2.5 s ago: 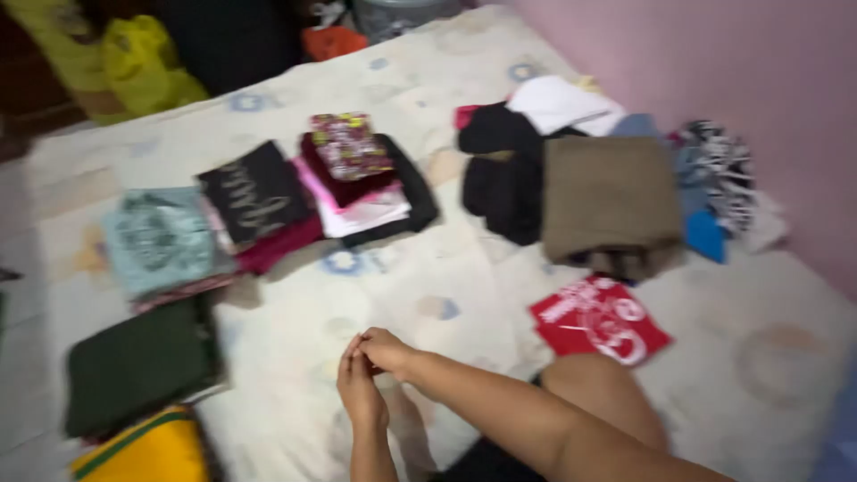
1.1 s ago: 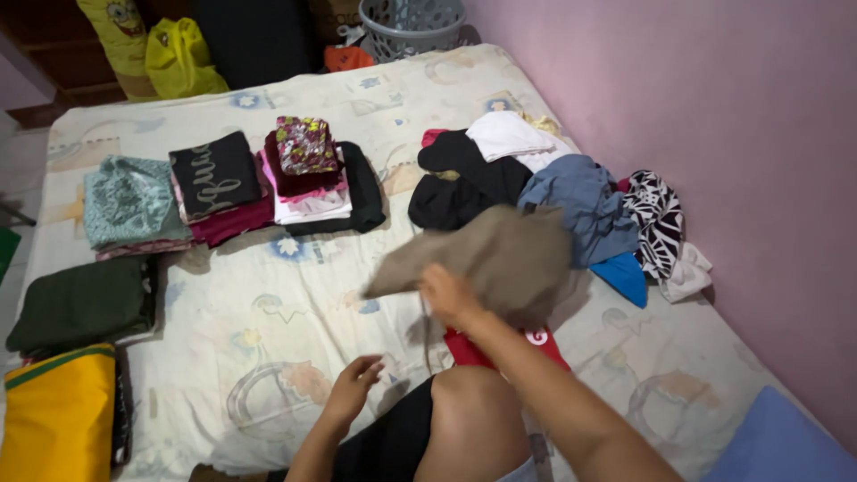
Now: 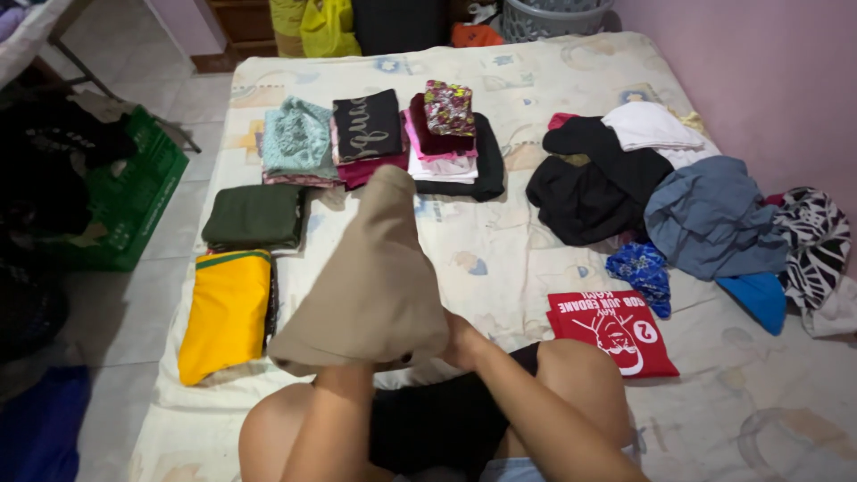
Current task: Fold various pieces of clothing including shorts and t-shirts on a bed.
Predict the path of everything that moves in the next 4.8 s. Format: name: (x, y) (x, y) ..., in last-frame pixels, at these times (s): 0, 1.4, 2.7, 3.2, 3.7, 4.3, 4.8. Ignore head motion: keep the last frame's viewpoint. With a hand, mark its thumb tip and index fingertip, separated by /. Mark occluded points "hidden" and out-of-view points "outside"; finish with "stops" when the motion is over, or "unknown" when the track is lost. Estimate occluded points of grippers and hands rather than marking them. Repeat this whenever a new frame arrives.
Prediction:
khaki shorts: (368, 288) (348, 310) (379, 188) (269, 217) (348, 249) (437, 288) (438, 287)
left hand: (391, 279)/(370, 249) (396, 267)/(389, 214) (179, 122)/(174, 122) outside (282, 25)/(291, 31) (502, 326)/(502, 287) (421, 410)/(419, 358)
right hand: (435, 306)/(417, 307) (387, 245)/(398, 184) (579, 67)/(604, 61) (453, 209)/(474, 178) (480, 287)/(497, 289) (581, 337)/(590, 349) (576, 327)/(592, 319)

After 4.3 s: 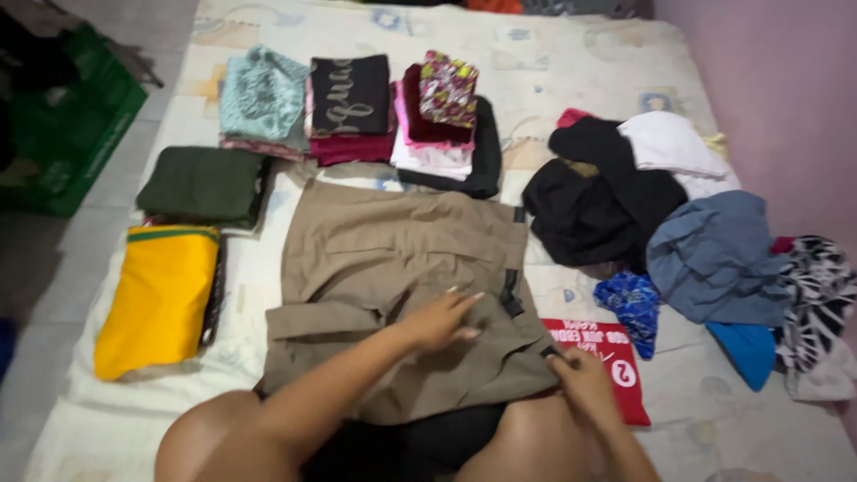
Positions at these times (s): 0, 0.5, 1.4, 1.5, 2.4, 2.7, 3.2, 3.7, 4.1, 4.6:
khaki shorts: (406, 297) (409, 292) (400, 306) (402, 304) (391, 298) (392, 292) (391, 267) (405, 262) (408, 269) (399, 251)
left hand: (473, 338)/(479, 294) (378, 416)/(381, 358) (269, 358)/(278, 332) (267, 395)/(283, 364) (258, 368)/(265, 339) (240, 364)/(247, 340) (239, 238)/(230, 207) (320, 224)/(282, 211) (303, 230)/(278, 227) (287, 288)/(275, 284)
right hand: (554, 356)/(562, 370) (550, 348)/(568, 341) (584, 366)/(579, 347) (576, 378)/(574, 361) (560, 392)/(558, 383) (560, 357)/(563, 345) (547, 262)/(548, 254) (509, 242)/(523, 239) (522, 250)/(535, 250) (521, 295)/(516, 299)

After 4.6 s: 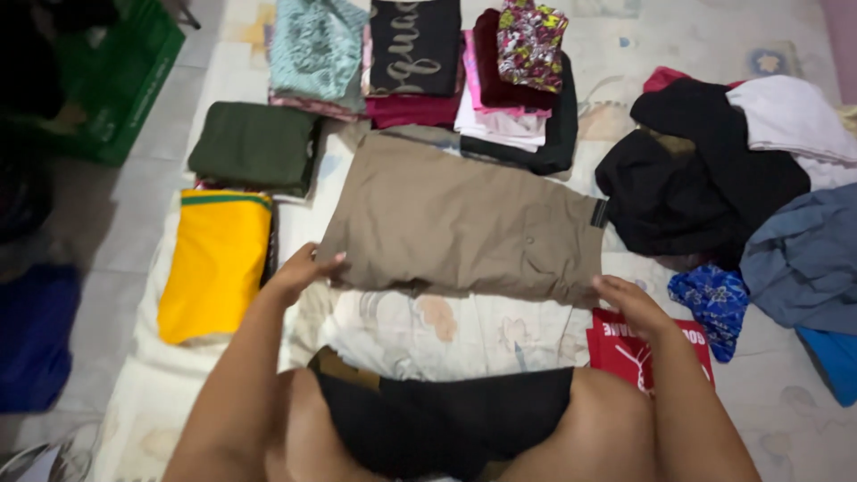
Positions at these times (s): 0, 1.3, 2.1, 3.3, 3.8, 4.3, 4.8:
left hand: (345, 261)/(329, 253) (438, 267)/(435, 261) (436, 299)/(434, 299) (337, 260)/(305, 267) (348, 250)/(332, 252) (337, 277)/(312, 264) (326, 266)/(326, 279)
right hand: (596, 279)/(587, 281) (592, 282)/(588, 279) (589, 272)/(585, 273) (590, 279)/(586, 274) (590, 274)/(584, 272) (591, 282)/(587, 281) (445, 329)/(420, 300)

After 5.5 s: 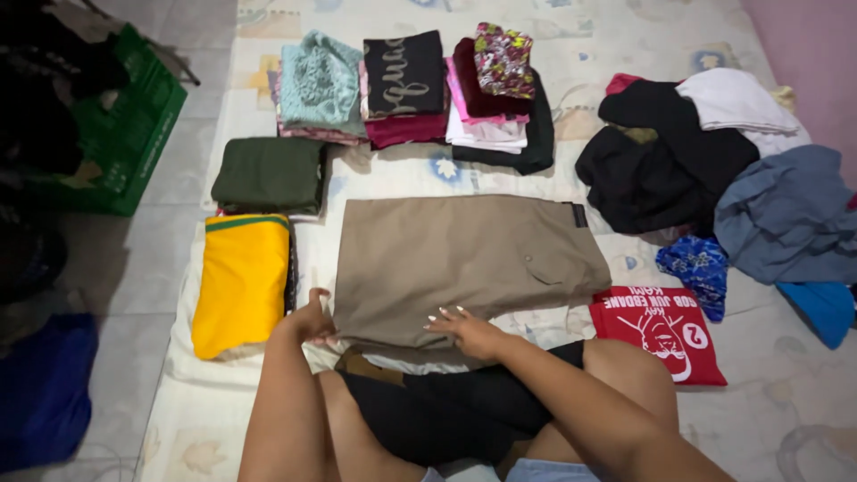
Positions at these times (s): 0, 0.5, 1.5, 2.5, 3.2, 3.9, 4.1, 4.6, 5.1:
khaki shorts: (462, 265) (469, 251) (470, 255) (479, 259) (474, 256) (486, 260) (510, 260) (515, 263) (520, 263)
left hand: (332, 328)/(325, 296) (351, 276)/(351, 276) (372, 303)/(365, 279) (367, 271)/(356, 277) (365, 273)/(333, 273) (387, 271)/(381, 250) (432, 270)/(415, 235) (506, 307)/(487, 274) (451, 291)/(421, 288)
right hand: (462, 341)/(426, 328) (450, 268)/(448, 273) (465, 275)/(462, 277) (460, 274)/(474, 271) (416, 313)/(419, 272) (427, 274)/(415, 266) (470, 253)/(448, 250) (493, 278)/(499, 263) (464, 301)/(469, 267)

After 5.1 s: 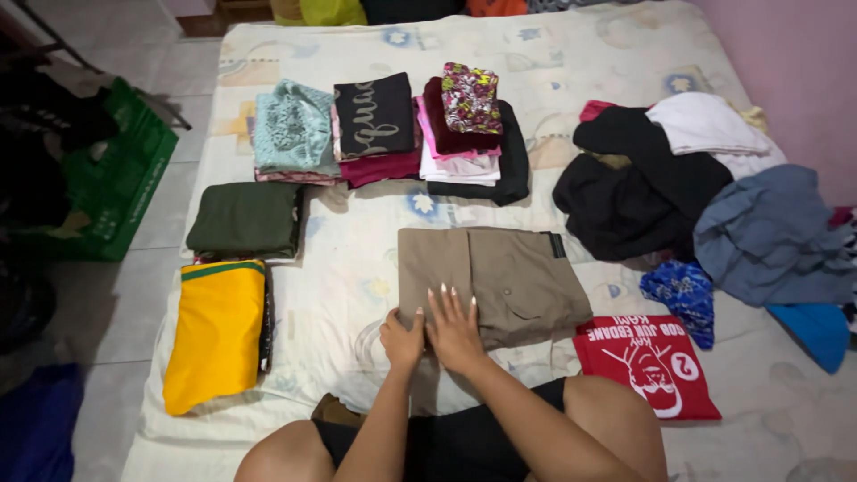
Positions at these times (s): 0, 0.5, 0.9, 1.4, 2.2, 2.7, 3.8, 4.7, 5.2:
khaki shorts: (489, 284) (500, 282) (520, 281) (536, 281) (540, 275) (533, 280) (296, 296) (227, 295) (216, 302)
left hand: (422, 312)/(394, 309) (436, 312)/(430, 314) (493, 316)/(471, 283) (582, 342)/(581, 294) (566, 345)/(557, 300) (519, 304)/(500, 307) (260, 297)/(281, 294) (186, 308)/(165, 310) (216, 308)/(191, 292)
right hand: (431, 323)/(435, 288) (443, 323)/(452, 285) (502, 252)/(478, 258) (561, 282)/(560, 257) (531, 285)/(525, 261) (564, 280)/(572, 285) (339, 309)/(331, 292) (253, 294)/(266, 286) (294, 291)/(298, 294)

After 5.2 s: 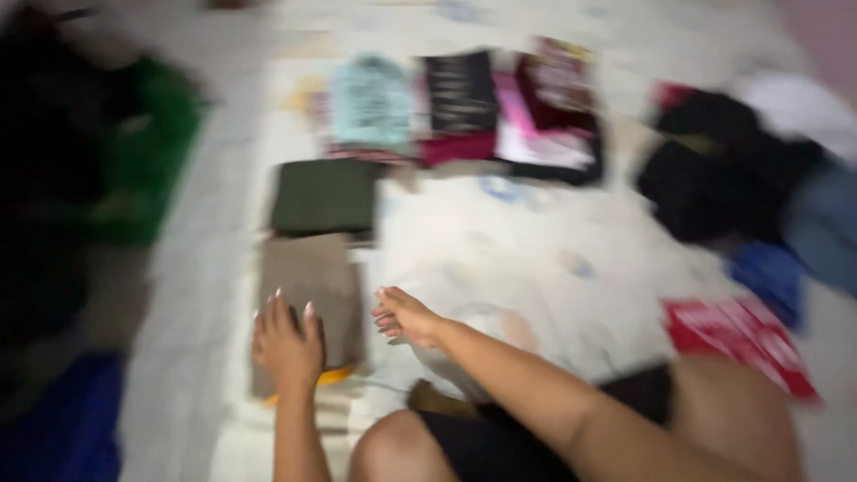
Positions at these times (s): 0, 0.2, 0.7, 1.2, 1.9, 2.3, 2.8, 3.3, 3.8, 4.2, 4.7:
khaki shorts: (308, 305) (295, 310) (282, 290) (282, 290) (282, 290) (282, 290) (282, 290) (282, 290) (282, 290) (282, 290) hidden
blue-grey garment: (823, 221) (823, 221) (823, 221) (823, 221) (840, 237) (708, 290) (715, 384) (620, 395) outside outside (557, 421)
left hand: (312, 312)/(281, 294) (351, 331)/(325, 299) (396, 341)/(380, 306) (537, 351)/(528, 322) (575, 335)/(564, 317) (578, 328)/(574, 298) (558, 381)/(546, 377) (503, 345)/(500, 348) (552, 450)/(548, 413) outside (405, 372)/(404, 339)
right hand: (380, 293)/(377, 296) (473, 293)/(469, 293) (635, 336)/(646, 335) (722, 245)/(755, 236) (688, 241)/(703, 240) (624, 332)/(636, 326) (836, 293)/(839, 283) (703, 282)/(763, 285) (525, 354)/(512, 327) (524, 405)/(509, 388) (701, 303)/(684, 298)

